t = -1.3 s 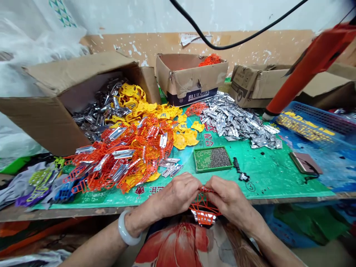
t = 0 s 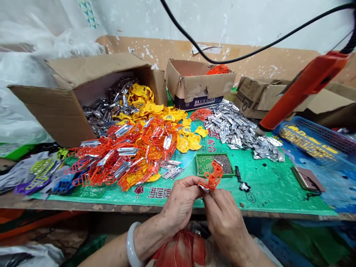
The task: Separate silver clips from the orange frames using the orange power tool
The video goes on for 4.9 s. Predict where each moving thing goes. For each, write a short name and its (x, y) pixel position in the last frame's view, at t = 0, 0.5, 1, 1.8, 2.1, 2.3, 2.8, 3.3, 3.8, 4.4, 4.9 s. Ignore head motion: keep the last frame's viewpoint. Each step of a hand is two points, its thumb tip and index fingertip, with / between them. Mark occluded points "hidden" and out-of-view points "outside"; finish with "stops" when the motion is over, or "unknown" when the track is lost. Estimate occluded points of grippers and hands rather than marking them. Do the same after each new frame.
orange power screwdriver: (300, 89) (300, 89) (268, 105) (237, 120) (232, 122) (230, 122) (229, 123) (248, 125) (231, 133) (229, 134) (236, 133)
orange plastic frame with silver clip: (212, 177) (204, 171) (190, 184) (190, 175) (192, 175) (192, 175) (191, 175) (199, 189) stops
left hand: (206, 189)/(208, 184) (203, 182)/(208, 183) (193, 181)/(197, 187) (188, 178)/(190, 185) (190, 178)/(191, 185) (191, 178)/(193, 183) (191, 179)/(190, 184) (200, 188)/(200, 192) (197, 189)/(199, 191) stops
right hand: (208, 202)/(200, 193) (199, 201)/(192, 199) unknown

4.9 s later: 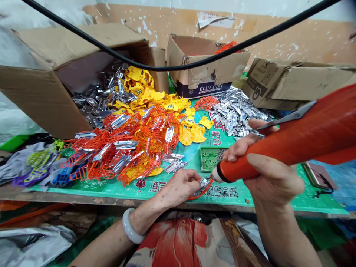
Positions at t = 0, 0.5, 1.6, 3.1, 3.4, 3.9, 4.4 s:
orange power screwdriver: (295, 139) (303, 140) (296, 161) (314, 171) (314, 170) (312, 169) (313, 167)
orange plastic frame with silver clip: (202, 188) (206, 203) (208, 206) (207, 208) (207, 207) stops
left hand: (201, 185)/(202, 188) (206, 196)/(211, 178) (209, 198)/(213, 191) (210, 196)/(211, 194) (210, 195)/(211, 193) (209, 195)/(211, 193) (214, 194)/(216, 183)
right hand: (249, 155)/(257, 128) (256, 155)/(265, 133) (270, 181)/(266, 134) (292, 196)/(276, 136) (291, 193)/(278, 136) (287, 193)/(275, 137) (293, 186)/(281, 132)

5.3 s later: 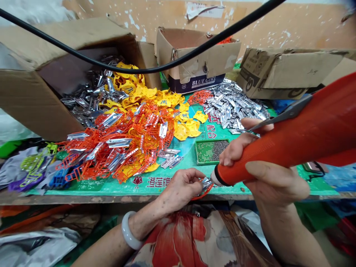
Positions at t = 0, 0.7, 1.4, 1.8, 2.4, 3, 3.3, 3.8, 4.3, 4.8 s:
orange power screwdriver: (292, 139) (289, 141) (298, 148) (294, 103) (243, 110) (237, 110) (239, 110) (267, 100) (273, 152) (264, 152)
orange plastic frame with silver clip: (204, 188) (203, 188) (201, 188) (196, 188) (201, 185) (201, 185) (202, 185) (201, 181) stops
left hand: (205, 186)/(209, 183) (202, 185)/(208, 182) (204, 185)/(208, 183) (199, 181)/(198, 184) (204, 180)/(205, 183) (202, 185)/(207, 185) (203, 197)/(208, 185) (202, 192)/(200, 180) (203, 190)/(201, 179) (203, 189)/(202, 177)
right hand: (250, 163)/(249, 125) (243, 165)/(243, 125) (237, 175)/(239, 136) (243, 124)/(253, 106) (217, 120)/(222, 112) (215, 120)/(222, 112) (214, 120)/(221, 109) (232, 117)/(241, 98) (256, 164)/(256, 122) (245, 167)/(245, 125)

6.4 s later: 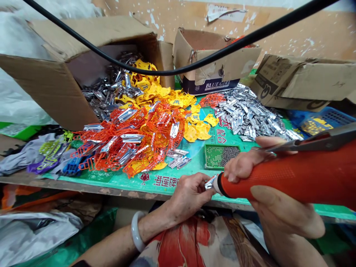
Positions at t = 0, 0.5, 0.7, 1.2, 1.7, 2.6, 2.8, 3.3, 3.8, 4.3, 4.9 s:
orange power screwdriver: (300, 174) hidden hidden hidden hidden hidden hidden outside stops
orange plastic frame with silver clip: (210, 185) (208, 185) (208, 184) (213, 180) (172, 138) hidden hidden hidden hidden hidden hidden
orange plastic lattice frame: hidden hidden hidden hidden hidden (215, 95) (215, 93) (219, 130) (207, 155) (197, 158) (195, 160)
silver clip: hidden hidden hidden hidden hidden hidden hidden hidden (236, 137) (223, 153) (216, 163)
left hand: (212, 190)/(214, 187) (211, 190)/(213, 189) (210, 188)/(212, 186) (214, 188)/(212, 181) (170, 140)/(173, 132) (217, 98)/(214, 93) (217, 93)/(214, 89) (215, 123)/(221, 124) (198, 140)/(214, 144) (192, 143)/(209, 147) (192, 148)/(205, 152)
right hand: (253, 182)/(262, 142) (249, 186)/(254, 146) (248, 189)/(255, 144) (302, 159)/(330, 125) (299, 142)/(311, 128) (296, 121)/outside (260, 127)/(270, 114) (231, 130)/(232, 124) (238, 138)/(231, 136) (227, 160)/(223, 154) (221, 170)/(215, 162)

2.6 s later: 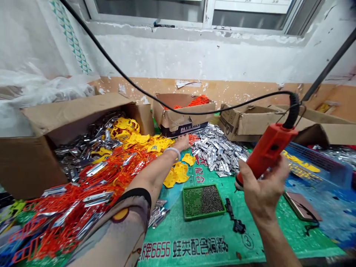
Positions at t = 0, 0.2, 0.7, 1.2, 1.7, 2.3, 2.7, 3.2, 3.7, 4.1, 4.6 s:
orange power screwdriver: (266, 152) (274, 129) (250, 153) stops
orange plastic lattice frame: (190, 139) (189, 137) (189, 179) (181, 209) (173, 212) (171, 215) (171, 213) (177, 216) (180, 215) (195, 216) (204, 224)
silver clip: hidden hidden hidden (210, 179) (196, 203) (190, 217) (189, 215) (195, 213) (196, 229) (201, 232) (205, 241)
left hand: (192, 141)/(189, 137) (191, 137)/(188, 133) (184, 173)/(190, 172) (170, 192)/(187, 194) (167, 196)/(184, 196) (168, 201)/(180, 204) (161, 196)/(174, 194) (171, 204)/(176, 192) (184, 220)/(177, 206) (189, 224)/(184, 217) (192, 238)/(203, 241)
right hand: (241, 165)/(272, 152) (226, 168)/(227, 157) (210, 169)/(209, 162) (212, 180)/(206, 179) (200, 211)/(197, 204) (195, 226)/(190, 215) (192, 225)/(191, 215) (195, 223)/(196, 196) (199, 226)/(202, 219) (205, 237)/(209, 231) (218, 248)/(215, 245)

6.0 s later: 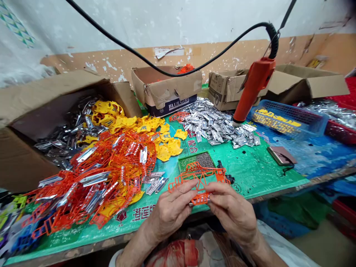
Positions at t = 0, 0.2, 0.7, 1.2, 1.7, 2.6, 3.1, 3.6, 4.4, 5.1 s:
orange plastic lattice frame: (200, 180) (200, 180) (198, 182) (200, 183) (204, 183) (200, 187) (197, 187) (193, 185) (196, 198) (185, 207)
silver clip: (199, 200) (200, 199) (200, 200) (201, 199) (201, 198) (198, 203) (196, 202) (195, 199) (197, 211) (183, 201)
left hand: (188, 205)/(201, 194) (187, 206)/(200, 192) (188, 204)/(204, 193) (190, 203)/(201, 196) (189, 203)/(197, 194) (186, 209)/(193, 208) (184, 206)/(195, 199) (182, 205)/(192, 200) (192, 215)/(195, 220) (184, 207)/(188, 212)
right hand: (211, 203)/(208, 202) (210, 203)/(207, 203) (211, 203)/(206, 204) (213, 201)/(210, 199) (217, 203)/(216, 199) (213, 209)/(206, 205) (208, 206)/(204, 199) (207, 202)/(199, 195) (203, 211)/(203, 219) (236, 146)/(243, 131)

